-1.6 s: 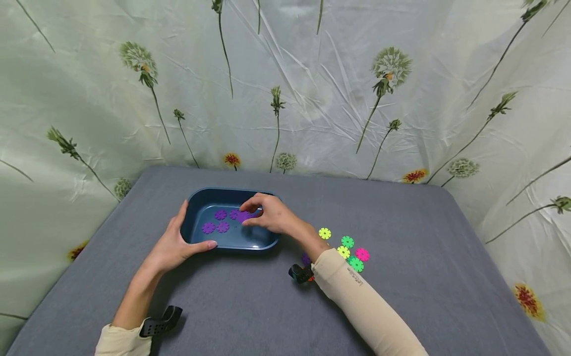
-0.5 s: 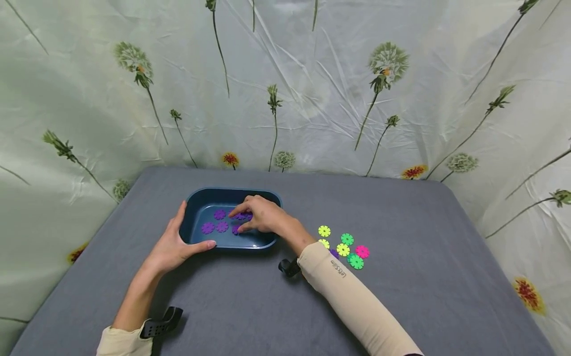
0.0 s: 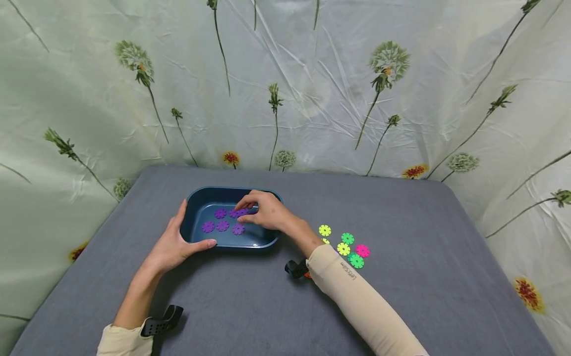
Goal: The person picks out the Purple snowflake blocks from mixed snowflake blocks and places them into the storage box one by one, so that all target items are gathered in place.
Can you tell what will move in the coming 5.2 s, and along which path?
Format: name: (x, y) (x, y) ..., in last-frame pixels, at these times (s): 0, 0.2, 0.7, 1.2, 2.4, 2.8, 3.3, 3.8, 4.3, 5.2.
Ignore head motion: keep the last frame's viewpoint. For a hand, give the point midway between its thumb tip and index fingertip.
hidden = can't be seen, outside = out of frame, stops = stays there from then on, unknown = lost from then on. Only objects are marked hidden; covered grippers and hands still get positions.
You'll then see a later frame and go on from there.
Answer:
purple snowflake block: (308, 256) (308, 256) (308, 256) (308, 256) (308, 256) (308, 256) (308, 256) (309, 255) (307, 252) (293, 217)
right hand: (233, 217) (236, 216) (257, 206) (281, 207) (305, 240) (304, 248) (306, 258) (308, 258) (303, 252) (292, 217)

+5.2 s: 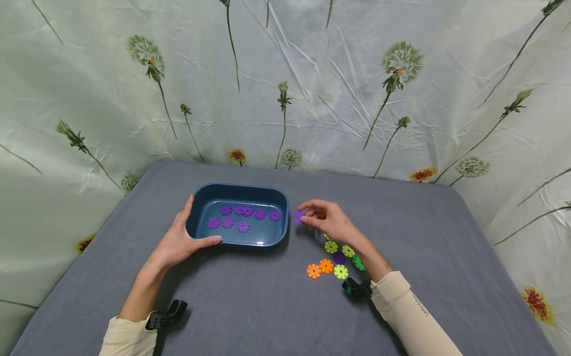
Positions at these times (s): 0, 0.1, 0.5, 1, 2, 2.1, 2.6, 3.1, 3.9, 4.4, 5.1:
purple snowflake block: (300, 217) (299, 214) (289, 207) (279, 205) (271, 208) (269, 208) (262, 211) (258, 213) (256, 225) stops
right hand: (298, 217) (296, 214) (287, 205) (277, 205) (267, 207) (265, 208) (258, 211) (254, 214) (251, 222) (254, 217) (272, 206)

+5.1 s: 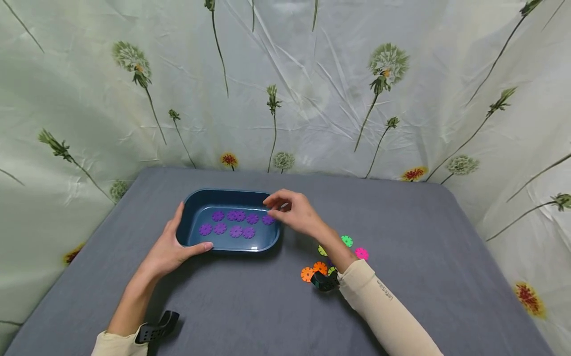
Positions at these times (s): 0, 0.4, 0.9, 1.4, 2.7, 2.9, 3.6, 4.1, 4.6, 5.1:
dark purple snowflake block: (329, 261) (329, 261) (329, 261) (329, 261) (332, 259) (332, 258) (332, 258) (325, 243) (316, 236) (309, 227)
right hand: (263, 209) (275, 212) (290, 217) (308, 222) (329, 258) (329, 261) (329, 260) (323, 247) (313, 237) (307, 227)

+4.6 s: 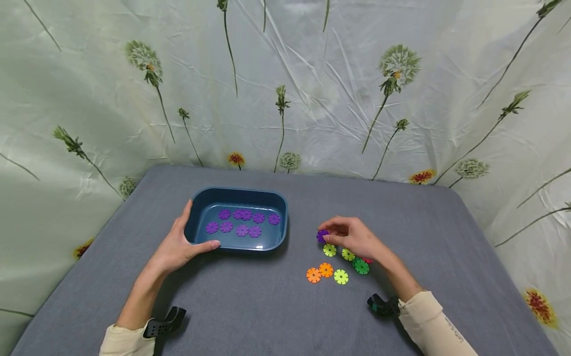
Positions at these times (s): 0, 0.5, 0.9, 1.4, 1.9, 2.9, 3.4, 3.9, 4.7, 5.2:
dark purple snowflake block: (323, 236) (317, 227) (305, 221) (296, 215) (289, 212) (273, 214) (268, 215) (266, 224) (269, 234) (270, 234)
right hand: (320, 237) (314, 227) (303, 221) (295, 214) (285, 211) (271, 214) (265, 215) (263, 225) (264, 226) (281, 213)

